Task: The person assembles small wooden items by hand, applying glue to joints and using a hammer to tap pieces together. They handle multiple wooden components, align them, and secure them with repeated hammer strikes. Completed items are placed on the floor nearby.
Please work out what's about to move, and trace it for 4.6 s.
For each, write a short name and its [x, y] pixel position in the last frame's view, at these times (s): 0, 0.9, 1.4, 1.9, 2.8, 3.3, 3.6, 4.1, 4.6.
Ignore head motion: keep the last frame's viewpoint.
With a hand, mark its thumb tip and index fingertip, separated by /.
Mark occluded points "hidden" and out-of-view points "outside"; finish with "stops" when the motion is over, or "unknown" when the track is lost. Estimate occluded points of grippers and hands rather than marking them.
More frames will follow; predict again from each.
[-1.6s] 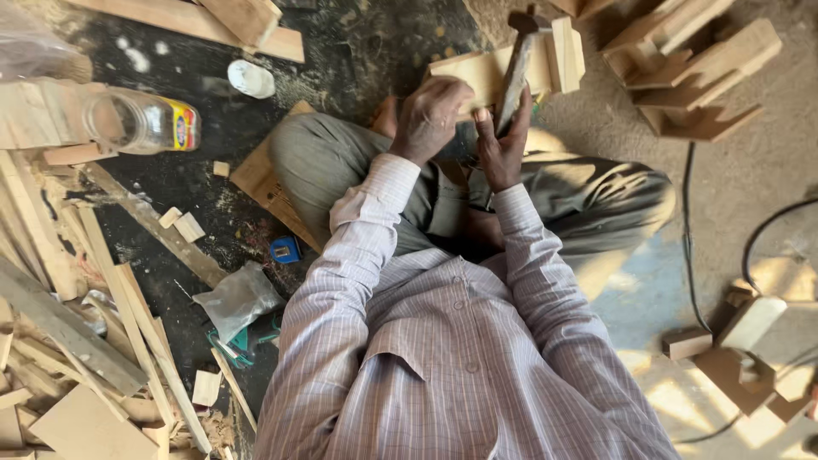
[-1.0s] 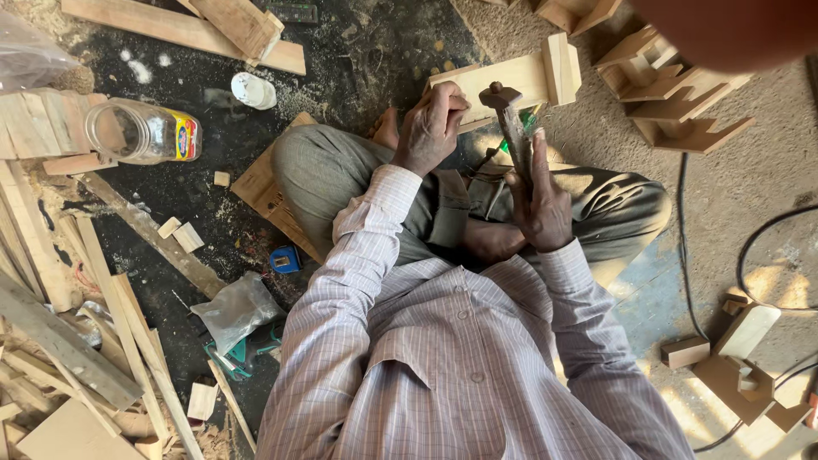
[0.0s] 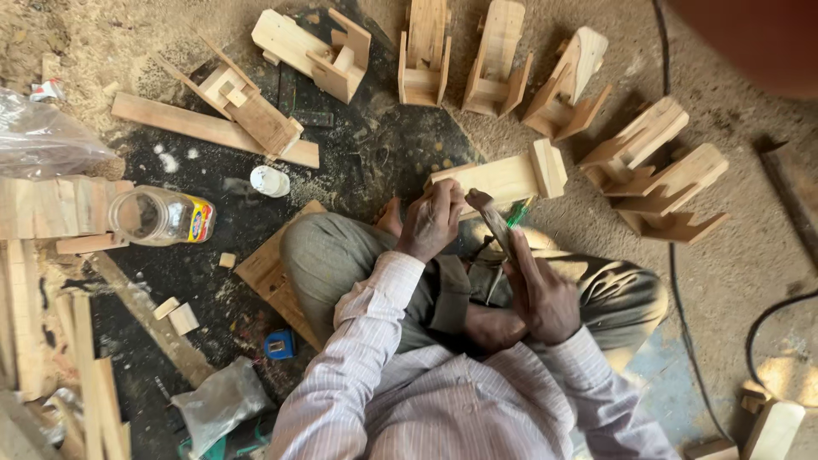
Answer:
hammer with wooden handle: [498, 230] [503, 230] [500, 231] [499, 223] [543, 252] [508, 211] [493, 218] [501, 209] [501, 203]
left hand: [462, 203]/[454, 186] [453, 209]/[456, 182] [463, 225]/[460, 182] [461, 223]/[462, 181] [461, 225]/[462, 182] [462, 218]/[466, 178] [464, 217]/[466, 174] [465, 214]/[467, 173] [464, 209]/[463, 169]
right hand: [507, 267]/[518, 229] [504, 266]/[525, 231] [502, 266]/[519, 230] [510, 263]/[525, 224] [516, 262]/[545, 233] [518, 256]/[532, 221] [505, 256]/[516, 220] [505, 246]/[519, 209] [504, 243]/[516, 206]

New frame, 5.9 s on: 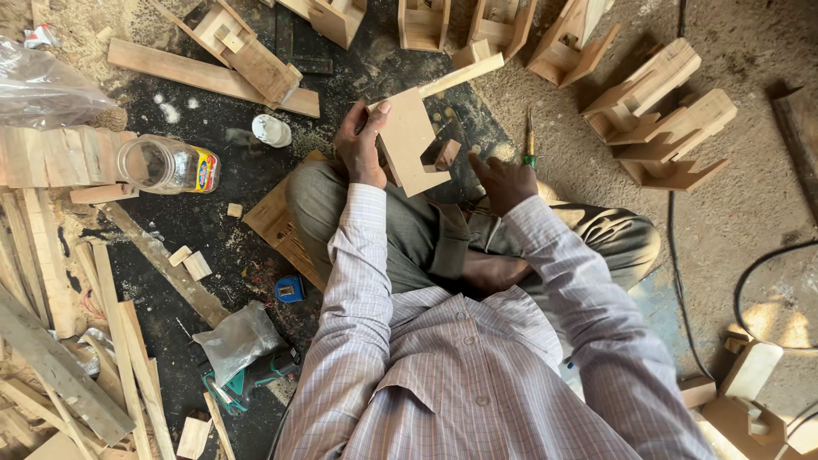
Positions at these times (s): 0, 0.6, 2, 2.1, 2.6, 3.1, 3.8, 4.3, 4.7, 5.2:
hammer with wooden handle: hidden [508, 147] [536, 181] [536, 179] [529, 174] [521, 180] [521, 179] [518, 204] stops
wooden toy truck body: [422, 125] [430, 126] [446, 125] stops
left hand: [383, 107]/[379, 104] [404, 102]/[403, 107] [258, 257]/[242, 253] [269, 261]/[249, 256] [261, 260]/[259, 259] [263, 267]/[253, 265] [246, 233]/[242, 220] [411, 118]/[417, 109] [418, 114]/[414, 96] [418, 114]/[413, 96]
right hand: [491, 195]/[470, 151] [464, 156]/[517, 117] [535, 185]/[564, 157] [535, 186]/[564, 158] [530, 188]/[556, 160] [520, 191]/[547, 162] [512, 199]/[549, 163] [513, 212]/[516, 190] [519, 209]/[510, 203] [516, 213]/[506, 203]

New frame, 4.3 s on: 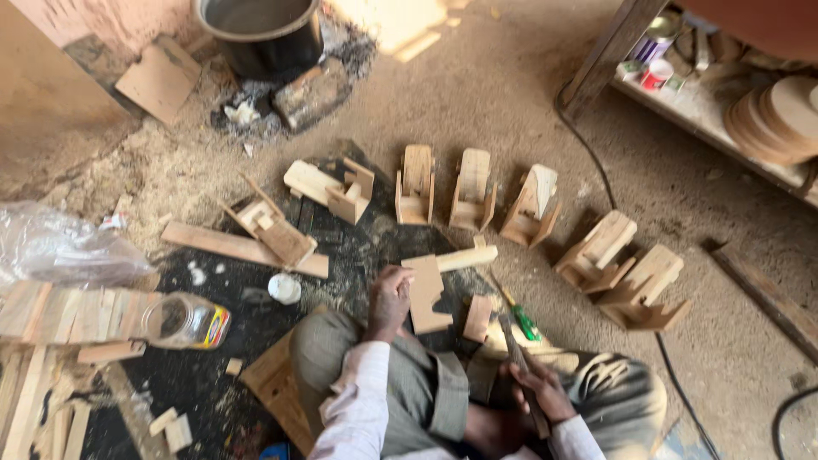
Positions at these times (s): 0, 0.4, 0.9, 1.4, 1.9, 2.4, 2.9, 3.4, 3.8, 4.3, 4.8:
hammer with wooden handle: [519, 362] [518, 363] [513, 360] [471, 305] [452, 290] [457, 290] [463, 287] [460, 293] [462, 288] [474, 287] [470, 286]
left hand: [407, 280]/[413, 271] [414, 277]/[410, 262] [414, 277]/[409, 262] [418, 280]/[408, 265] [427, 282]/[416, 268] [431, 280]/[419, 265] [433, 285]/[410, 256] [434, 290]/[413, 259] [439, 286]/[419, 260] [459, 304]/[425, 255] [461, 310]/[422, 264]
right hand: [515, 370]/[515, 347] [521, 366]/[511, 361] [518, 370]/[506, 360] [470, 331]/[486, 294] [459, 318]/[463, 282] [462, 319]/[465, 285] [467, 317]/[475, 284] [469, 320]/[470, 285] [473, 317]/[474, 284] [482, 313]/[486, 279] [481, 317]/[483, 283]

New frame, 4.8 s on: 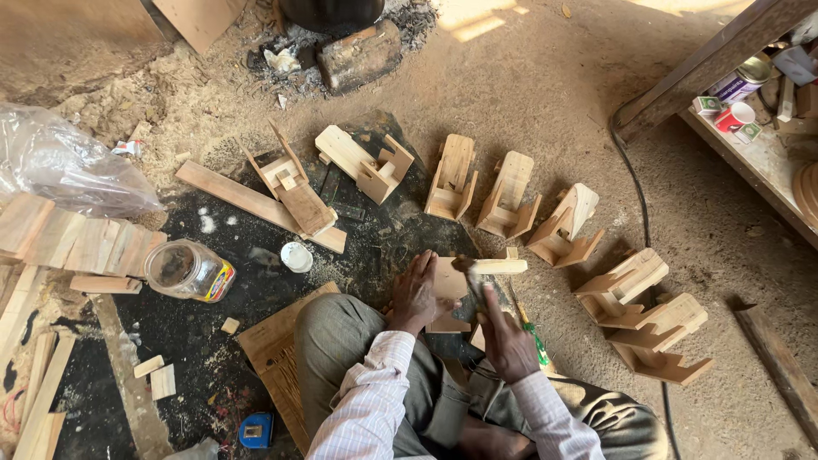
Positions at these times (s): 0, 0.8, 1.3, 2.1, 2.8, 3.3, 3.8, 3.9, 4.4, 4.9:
hammer with wooden handle: [477, 289] [498, 296] [467, 289] [499, 293] [467, 297] [493, 368] [499, 380] [512, 388] stops
wooden toy truck body: [455, 286] [453, 285] [452, 286] [452, 284] [452, 289] [455, 290] [469, 278] [475, 280] [499, 305] [557, 344]
left hand: [460, 309]/[430, 255] [454, 305]/[432, 254] [455, 304]/[433, 253] [455, 308]/[432, 255] [454, 307]/[437, 254] [449, 301]/[438, 256] [425, 302]/[433, 265] [429, 307]/[438, 270] [467, 309]/[467, 310] [504, 309]/[503, 340]
right hand: [481, 322]/[491, 289] [487, 325]/[504, 297] [474, 327]/[481, 290] [484, 317]/[501, 287] [475, 329]/[477, 296] [489, 380]/[513, 357] [475, 374]/[523, 331] [467, 386]/[525, 321] [505, 399]/[572, 339] [565, 378]/[565, 374]

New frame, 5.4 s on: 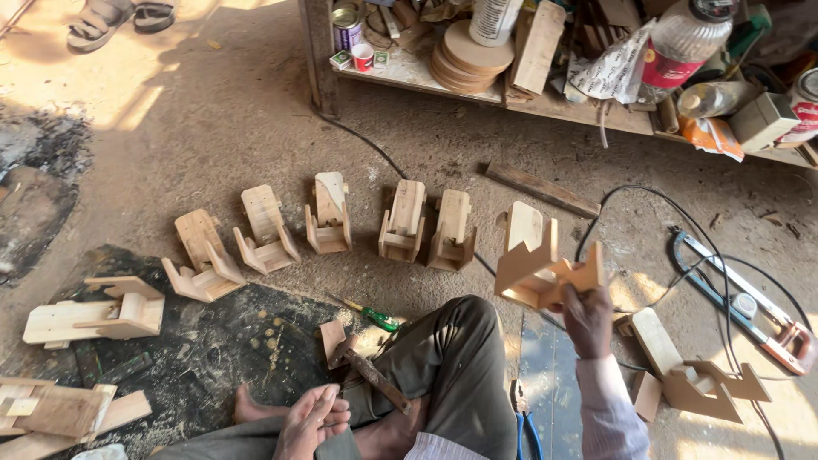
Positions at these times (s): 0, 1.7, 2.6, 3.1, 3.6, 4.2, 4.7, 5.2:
wooden toy truck body: [539, 262] [509, 250] stops
wooden toy truck body: [684, 371] [694, 370] [297, 318] [279, 336] [292, 334] [301, 336] [305, 334] [329, 336]
left hand: [330, 391]/[338, 390] [295, 393]/[300, 389] [366, 385]/[368, 381] [382, 379]/[381, 375] [361, 345]/[321, 334] [351, 343]/[338, 340] [349, 347]/[341, 344] [334, 360]/[345, 350]
right hand: [565, 284]/[568, 273] [709, 392]/[711, 391] [370, 308]/[369, 300] [349, 330]/[341, 318] [346, 311]/[354, 312] [340, 324]/[354, 317] [339, 329]/[349, 318] [355, 346]/[360, 325]

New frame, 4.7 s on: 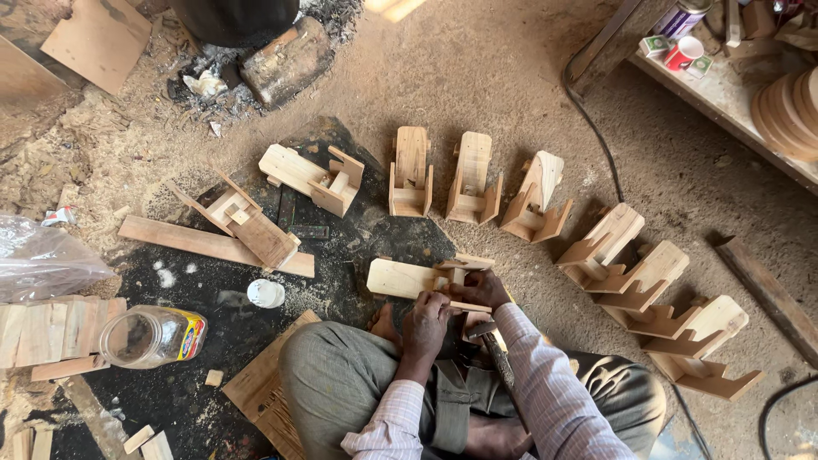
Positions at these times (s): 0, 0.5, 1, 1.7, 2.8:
wooden toy truck body: [431, 281] [453, 297] [446, 329] [545, 396] [678, 376]
left hand: [450, 311]/[445, 304] [434, 314]/[444, 311] [435, 330]/[448, 328] [489, 398]/[484, 374] [384, 346]/[378, 339]
right hand: [447, 289]/[456, 283] [461, 317]/[474, 301] [458, 358]/[481, 325] [571, 453]/[590, 418] [691, 434]/[687, 431]

